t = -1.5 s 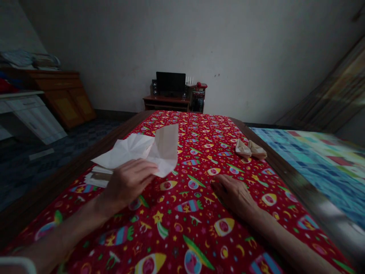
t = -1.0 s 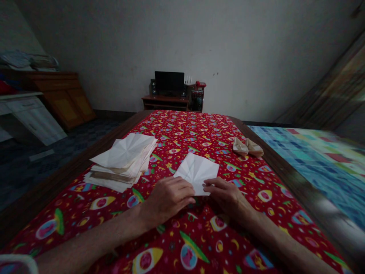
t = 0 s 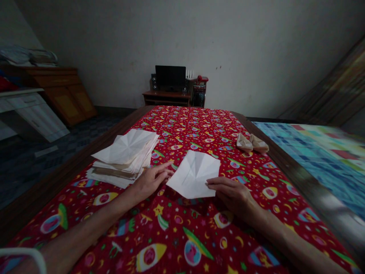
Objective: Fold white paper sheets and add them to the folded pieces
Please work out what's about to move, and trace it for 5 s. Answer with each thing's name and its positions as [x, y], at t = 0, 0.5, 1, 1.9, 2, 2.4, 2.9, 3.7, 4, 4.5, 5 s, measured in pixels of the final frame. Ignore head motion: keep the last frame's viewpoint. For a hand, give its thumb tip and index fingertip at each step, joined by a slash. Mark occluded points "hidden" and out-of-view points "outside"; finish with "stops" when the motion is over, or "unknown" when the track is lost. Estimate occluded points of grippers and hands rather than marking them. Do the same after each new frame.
white paper sheet: [194, 175] [192, 181] [191, 183] [191, 181] [190, 183] [190, 183] [191, 183] [197, 179] [198, 178] [196, 173] [194, 172]
white paper sheet: [194, 174] [191, 180] [190, 181] [164, 151] [150, 148] [128, 153] [130, 153] [126, 152] stops
left hand: [171, 172]/[175, 163] [182, 165]/[179, 167] [183, 165]/[178, 170] [151, 144]/[150, 147] [136, 138]/[136, 141] [116, 148]/[116, 151] [125, 137]/[128, 134] [183, 195]/[186, 197] [182, 183]/[176, 192] [183, 176]/[176, 180] [181, 173]/[173, 180]
right hand: [217, 190]/[208, 190] [216, 195]/[205, 192] [215, 197]/[204, 194] [215, 199]/[206, 197] [215, 199]/[206, 197] [214, 198]/[205, 196] [214, 197]/[205, 196] [222, 196]/[216, 199] [217, 184]/[217, 192] [213, 177]/[218, 184] [213, 174]/[216, 180]

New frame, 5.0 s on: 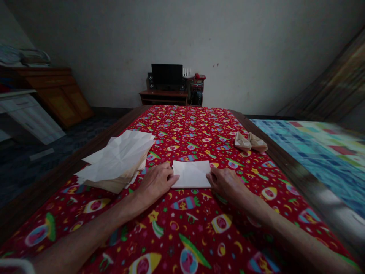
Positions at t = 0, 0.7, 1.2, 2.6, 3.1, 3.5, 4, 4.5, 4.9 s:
white paper sheet: [191, 174] [192, 172] [193, 170] [192, 173] [192, 175] [192, 169] [187, 173] [193, 178] [194, 185]
left hand: [177, 176]/[169, 183] [195, 200]/[202, 183] [194, 199]/[202, 183] [186, 199]/[190, 182] [190, 194]/[188, 169] [185, 183]/[186, 180] [180, 176]/[184, 173] [187, 177]/[187, 181] [179, 171]/[180, 159]
right hand: [210, 175]/[214, 181] [210, 177]/[212, 182] [211, 179]/[213, 181] [203, 202]/[199, 180] [204, 180]/[203, 166] [197, 186]/[192, 180] [205, 180]/[200, 185] [205, 173]/[204, 184] [204, 179]/[211, 191]

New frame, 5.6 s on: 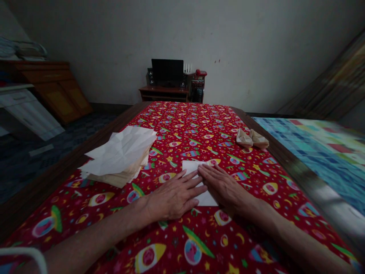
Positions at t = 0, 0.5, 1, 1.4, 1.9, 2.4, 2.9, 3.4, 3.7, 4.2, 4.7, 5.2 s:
white paper sheet: [198, 181] [199, 183] [199, 182] [197, 177] [196, 171] [196, 170] [196, 168] [197, 168] [196, 168] [197, 167] [197, 170] [195, 171]
left hand: [198, 203]/[209, 189] [192, 203]/[198, 181] [195, 211]/[199, 188] [193, 197]/[195, 192] [186, 175]/[188, 170] [187, 173]/[191, 170] [195, 186]/[203, 176] [196, 187]/[203, 178] [196, 189]/[203, 178] [197, 189]/[202, 178] [181, 192]/[189, 179] [188, 187]/[194, 175]
right hand: [210, 186]/[199, 173] [214, 202]/[205, 181] [215, 220]/[204, 196] [214, 200]/[203, 193] [211, 175]/[209, 180] [206, 168]/[210, 174] [206, 166]/[211, 174] [206, 167]/[211, 174] [206, 166]/[208, 166] [202, 205]/[197, 178] [214, 199]/[207, 180] [206, 188]/[199, 174]

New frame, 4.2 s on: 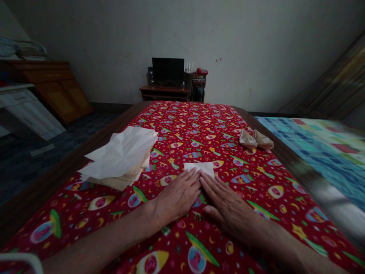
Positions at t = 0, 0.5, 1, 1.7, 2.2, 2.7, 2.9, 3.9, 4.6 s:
white paper sheet: [200, 169] [199, 172] [198, 173] [200, 172] [199, 186] [199, 182] stops
left hand: [199, 192]/[205, 181] [184, 196]/[192, 182] [191, 190]/[196, 178] [184, 184]/[195, 172] [191, 196]/[194, 193] [196, 201]/[190, 209] [193, 197]/[187, 207] [194, 201]/[197, 198] [199, 206]/[203, 199]
right hand: [206, 209]/[200, 180] [218, 203]/[210, 183] [209, 191]/[201, 176] [214, 177]/[215, 177] [216, 205]/[215, 207] [211, 197]/[209, 201] [210, 196]/[210, 199] [210, 194]/[211, 197] [217, 182]/[216, 192]

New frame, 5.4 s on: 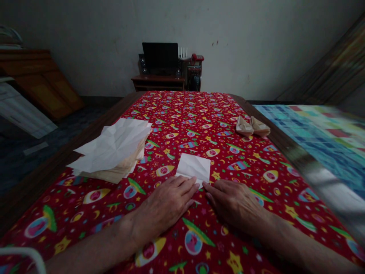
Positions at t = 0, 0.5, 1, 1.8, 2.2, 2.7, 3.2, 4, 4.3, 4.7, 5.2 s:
white paper sheet: [193, 170] [193, 171] [192, 173] [197, 175] [211, 178] [209, 179] [199, 174] [198, 175] [194, 173] stops
left hand: [193, 201]/[201, 187] [182, 207]/[191, 196] [177, 210]/[184, 204] [183, 199]/[187, 197] [192, 177]/[196, 175] [188, 190]/[204, 185] [181, 180]/[193, 177] [175, 193]/[192, 187] [174, 193]/[192, 187] [176, 194]/[195, 183] [177, 197]/[194, 187]
right hand: [209, 196]/[205, 191] [211, 194]/[207, 191] [209, 191]/[211, 195] [210, 169]/[205, 159] [218, 182]/[227, 158] [233, 195]/[218, 184] [213, 194]/[199, 187] [206, 207]/[197, 203] [202, 181]/[205, 189] [199, 178]/[205, 183] [198, 178]/[207, 182]

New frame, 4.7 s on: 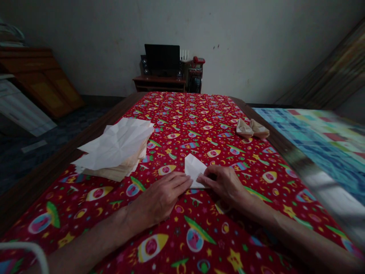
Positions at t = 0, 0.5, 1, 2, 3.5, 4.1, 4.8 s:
left hand: [178, 193]/[197, 183] [179, 195]/[196, 187] [180, 198]/[194, 186] [181, 201]/[194, 187] [192, 177]/[193, 161] [191, 174]/[191, 156] [191, 171]/[193, 155]
right hand: [200, 178]/[207, 183] [200, 178]/[208, 182] [202, 176]/[207, 177] [209, 215]/[205, 188] [213, 178]/[215, 179] [209, 169]/[207, 163] [206, 167]/[209, 166]

